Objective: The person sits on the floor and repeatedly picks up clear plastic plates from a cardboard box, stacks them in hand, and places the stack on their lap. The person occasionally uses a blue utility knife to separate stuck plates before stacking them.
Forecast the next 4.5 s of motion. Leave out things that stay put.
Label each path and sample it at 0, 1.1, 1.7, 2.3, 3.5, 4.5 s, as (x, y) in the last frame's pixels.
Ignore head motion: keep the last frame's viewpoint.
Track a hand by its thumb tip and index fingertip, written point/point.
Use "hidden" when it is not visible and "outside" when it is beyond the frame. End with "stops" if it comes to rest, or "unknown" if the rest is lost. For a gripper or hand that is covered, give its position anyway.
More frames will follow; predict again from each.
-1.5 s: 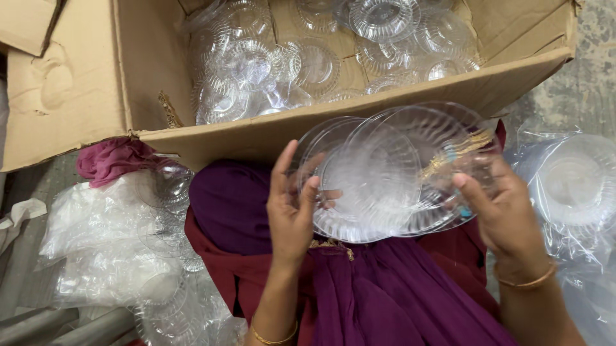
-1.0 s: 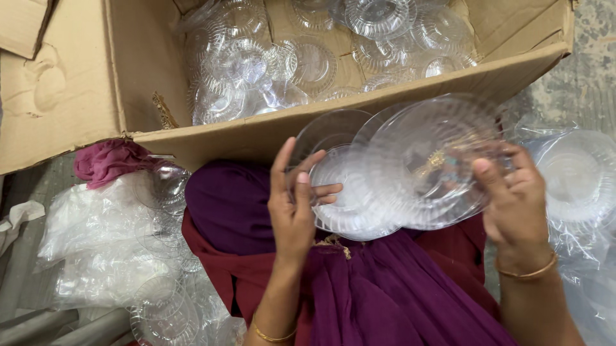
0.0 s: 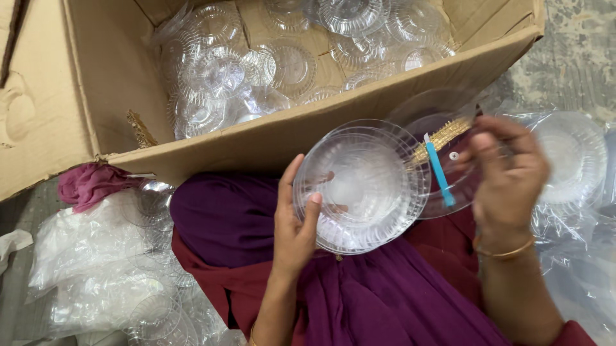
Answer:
small bunch of clear plastic plates: (443, 154) (476, 135) (390, 179) (414, 163) (372, 172) (412, 154)
left hand: (318, 193)/(302, 157) (309, 191)/(289, 157) (320, 185)/(304, 155) (312, 181)/(298, 149) (325, 179)/(310, 156) (309, 184)/(300, 151)
right hand: (479, 134)/(483, 126) (537, 130)/(541, 116) (417, 161)/(411, 145) (447, 148)/(447, 135) (417, 157)/(413, 140) (464, 140)/(453, 133)

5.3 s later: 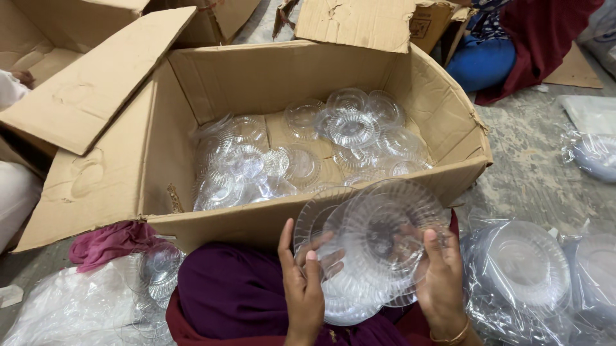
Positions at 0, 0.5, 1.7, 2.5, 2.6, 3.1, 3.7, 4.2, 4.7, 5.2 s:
small bunch of clear plastic plates: (390, 240) (404, 227) (411, 237) (404, 238) (400, 236) (356, 234) (385, 229) (389, 228) (384, 237) (343, 259)
left hand: (311, 254)/(290, 224) (347, 247)/(355, 236) (332, 243)/(336, 219) (344, 245)/(358, 232) (357, 247)/(360, 231) (318, 234)/(324, 249) (315, 237)/(311, 220) (312, 239)/(290, 208) (310, 235)/(303, 207) (297, 237)/(308, 215)
right hand: (432, 233)/(429, 228) (462, 227)/(451, 214) (467, 233)/(452, 222) (475, 228)/(465, 217) (468, 226)/(458, 216) (436, 234)/(427, 221) (481, 224)/(478, 212) (482, 227)/(479, 214) (480, 225)/(473, 212) (416, 235)/(417, 215)

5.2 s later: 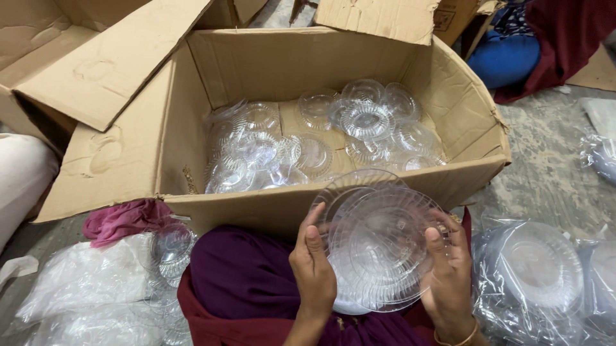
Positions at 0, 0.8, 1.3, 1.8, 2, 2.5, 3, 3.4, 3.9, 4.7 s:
blue utility knife: (436, 258) (436, 258) (441, 245) (445, 234) (429, 262) (424, 248) (424, 239) (425, 242) (421, 244) (440, 238)
small bunch of clear plastic plates: (379, 245) (261, 338) (275, 327) stops
clear plastic plate: hidden (216, 240) (269, 234) (350, 264) (375, 286) (360, 229) (335, 202) (348, 213) (360, 204) (371, 207)
left hand: (311, 225)/(321, 204) (163, 243)/(167, 225) (226, 223)/(228, 201) (317, 235)/(326, 212) (349, 247)/(363, 230) (376, 279)/(328, 221) (317, 228)/(302, 194) (326, 229)/(313, 195) (343, 226)/(329, 194) (353, 231)/(355, 205)
right hand: (431, 231)/(433, 210) (274, 312)/(275, 291) (400, 230)/(412, 213) (439, 241)/(437, 230) (412, 252)/(404, 240) (399, 232)/(395, 223) (422, 241)/(408, 225) (381, 283)/(412, 254) (378, 269)/(408, 251) (406, 272)/(421, 239)

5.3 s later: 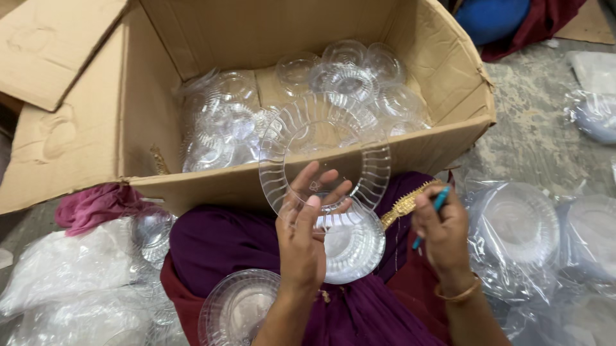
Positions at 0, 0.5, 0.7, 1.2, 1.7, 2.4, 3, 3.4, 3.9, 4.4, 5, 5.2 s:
blue utility knife: (431, 215) (427, 222) (433, 223) (292, 276) (386, 230) (413, 233) (447, 231) (403, 238) (390, 258) (415, 245) (363, 255) (392, 255)
clear plastic plate: (324, 159) (328, 177) (184, 173) outside hidden hidden hidden hidden hidden hidden hidden hidden
clear plastic plate: hidden hidden hidden hidden (322, 215) (343, 194) (386, 187) (336, 233) hidden hidden hidden hidden
clear plastic plate: hidden hidden hidden hidden hidden hidden (245, 249) (266, 245) (304, 244) (336, 222) (340, 227) (340, 227)
clear plastic plate: hidden hidden hidden hidden hidden hidden hidden hidden hidden hidden (289, 268) (311, 259)
left hand: (314, 197)/(317, 167) (302, 200)/(301, 171) (174, 219)/(175, 187) (6, 300)/(21, 263) (224, 293)/(211, 288) (245, 271)/(239, 260) (194, 241)/(190, 234) (212, 238)/(208, 231) (248, 242)/(243, 231) (247, 264)/(240, 241) (239, 239)/(241, 231) (254, 240)/(255, 228)
right hand: (420, 195)/(418, 203) (427, 200)/(412, 189) (424, 206)/(413, 199) (279, 289)/(284, 276) (369, 213)/(363, 210) (396, 213)/(388, 207) (429, 210)/(425, 208) (378, 230)/(377, 220) (363, 250)/(354, 241) (386, 234)/(381, 223) (341, 260)/(334, 243) (366, 249)/(355, 240)

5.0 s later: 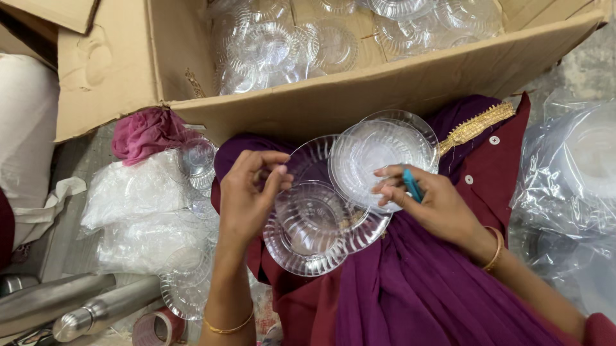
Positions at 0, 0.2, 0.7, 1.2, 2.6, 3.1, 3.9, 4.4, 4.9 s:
blue utility knife: (412, 185) (445, 186) (468, 191) (482, 189) (491, 186) (491, 183) (474, 186) (499, 163) (489, 172)
clear plastic plate: (333, 196) (356, 188) (370, 188) (380, 177) (421, 134) (425, 140) (421, 132) (425, 138) (419, 139)
left hand: (282, 166)/(284, 158) (298, 167)/(299, 156) (309, 175)/(314, 155) (308, 173)/(311, 152) (408, 161)/(405, 130) (415, 169)/(409, 138) (422, 162)/(414, 138) (417, 168)/(429, 154) (419, 168)/(426, 155)
right hand: (388, 190)/(380, 173) (416, 180)/(403, 171) (438, 181)/(420, 173) (449, 178)/(432, 169) (448, 217)/(471, 183) (448, 206)/(468, 164) (457, 194)/(457, 181) (462, 198)/(479, 160) (466, 188)/(470, 172)

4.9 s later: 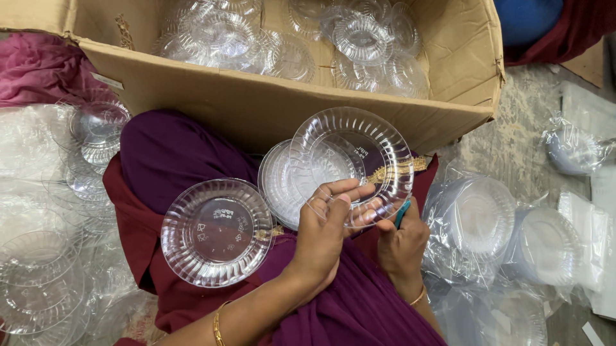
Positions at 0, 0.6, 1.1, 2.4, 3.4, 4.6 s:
blue utility knife: (401, 212) (367, 223) (407, 215) (373, 215) (410, 218) (376, 217)
clear plastic plate: (351, 167) (334, 163) (358, 164) (317, 178) hidden hidden
clear plastic plate: hidden hidden hidden (305, 203) (334, 182) (322, 183)
left hand: (346, 195)/(354, 184) (340, 192)/(344, 179) (357, 212)/(351, 182) (271, 157)/(279, 135) (276, 174)/(281, 142) (302, 191)/(306, 174)
right hand: (382, 222)/(386, 210) (351, 222)/(357, 217) (396, 196)/(392, 188) (353, 196)/(341, 190) (394, 192)/(383, 186) (340, 244)/(361, 215)

